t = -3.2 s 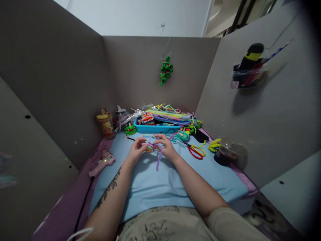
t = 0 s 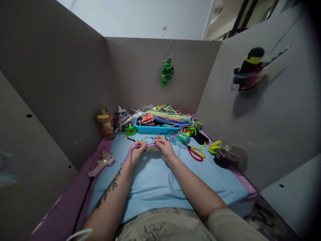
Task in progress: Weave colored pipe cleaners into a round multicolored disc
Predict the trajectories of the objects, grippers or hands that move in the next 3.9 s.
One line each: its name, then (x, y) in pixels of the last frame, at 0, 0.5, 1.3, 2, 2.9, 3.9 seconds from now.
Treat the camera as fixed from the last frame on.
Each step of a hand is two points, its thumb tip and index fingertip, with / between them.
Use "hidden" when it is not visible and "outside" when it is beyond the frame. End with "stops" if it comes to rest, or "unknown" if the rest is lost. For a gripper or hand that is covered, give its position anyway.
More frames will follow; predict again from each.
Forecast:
purple pipe cleaner: (135, 146) (135, 147) (135, 148) (135, 146) (140, 154) (151, 153)
right hand: (156, 141)/(155, 142) (153, 146)/(151, 143) (154, 143)/(155, 143) (158, 140)/(156, 138) (151, 146)/(150, 144) (154, 142)/(155, 139)

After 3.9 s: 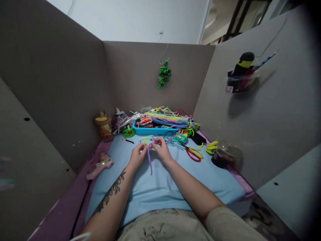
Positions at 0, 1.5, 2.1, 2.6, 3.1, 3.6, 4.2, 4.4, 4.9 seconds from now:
purple pipe cleaner: (149, 155) (149, 144) (153, 148) (151, 149) (151, 141) (155, 140) (152, 141) (153, 140) (156, 141)
left hand: (149, 148)/(149, 149) (148, 149)/(149, 149) (149, 150)/(151, 151) (148, 149)/(150, 150) (145, 146)/(143, 145) (143, 144)/(142, 145) (147, 147)/(146, 148) (148, 147)/(146, 148) (148, 150)/(150, 145)
right hand: (153, 144)/(154, 141) (151, 147)/(152, 141) (153, 145)/(154, 139) (152, 145)/(151, 145) (157, 142)/(156, 143) (157, 143)/(154, 139) (152, 145)/(151, 147) (152, 144)/(151, 147) (150, 146)/(148, 148)

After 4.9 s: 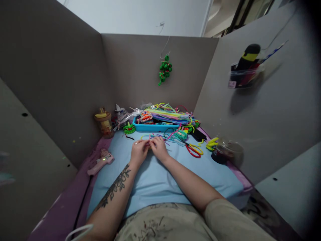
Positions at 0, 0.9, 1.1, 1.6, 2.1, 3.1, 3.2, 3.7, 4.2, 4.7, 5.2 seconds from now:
purple pipe cleaner: (156, 137) (156, 139) (155, 136) (155, 139) (159, 139) (142, 141) (140, 142) (140, 141) (142, 141) (141, 143) (143, 140)
left hand: (148, 146)/(150, 142) (145, 142)/(145, 141) (140, 139)/(139, 138) (145, 141)/(144, 139) (147, 144)/(146, 141) (146, 143)/(146, 143) (146, 143)/(146, 142) (145, 141)/(144, 140) (144, 139)/(143, 140) (144, 140)/(143, 141) (140, 140)/(139, 140)
right hand: (150, 142)/(148, 145) (160, 139)/(157, 139) (159, 141)/(155, 139) (152, 141)/(152, 142) (151, 141)/(152, 142) (152, 142)/(152, 141) (152, 142)/(153, 143) (153, 141)/(154, 143) (155, 140)/(155, 140) stops

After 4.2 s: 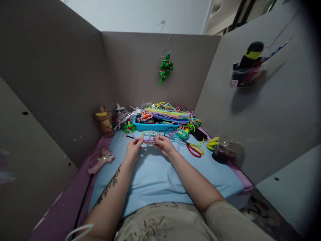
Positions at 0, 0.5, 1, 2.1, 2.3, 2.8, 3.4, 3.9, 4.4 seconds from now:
left hand: (144, 139)/(143, 139) (145, 139)/(143, 140) (140, 139)/(139, 139) (149, 142)/(146, 139) (148, 141)/(146, 140) (147, 141)/(144, 141) (149, 144)/(146, 142) (150, 143)/(146, 142) (146, 142)/(143, 140)

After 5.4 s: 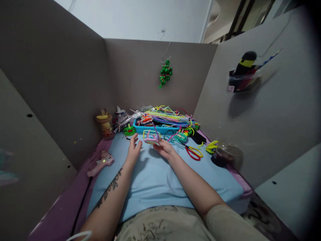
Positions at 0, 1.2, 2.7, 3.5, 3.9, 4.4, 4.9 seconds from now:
left hand: (141, 141)/(138, 134) (144, 142)/(146, 143) (148, 144)/(142, 136) (150, 145)/(148, 139) (149, 144)/(147, 138) (150, 146)/(147, 139) (150, 147)/(148, 141)

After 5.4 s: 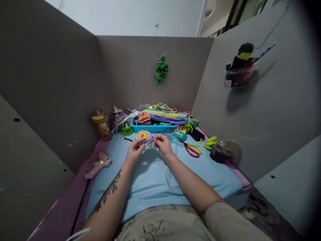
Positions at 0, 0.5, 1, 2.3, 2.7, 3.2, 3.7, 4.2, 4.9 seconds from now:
purple pipe cleaner: (152, 139) (153, 140) (153, 142) (146, 143) (149, 146) (150, 144) (156, 141) (154, 137) (151, 135)
right hand: (154, 139)/(155, 139) (149, 146)/(148, 140) (149, 147)/(150, 140) (150, 143)/(150, 142) (150, 140)/(152, 140) (150, 141)/(149, 141) (151, 140)/(150, 142) (154, 138)/(154, 139) (150, 140)/(149, 143)

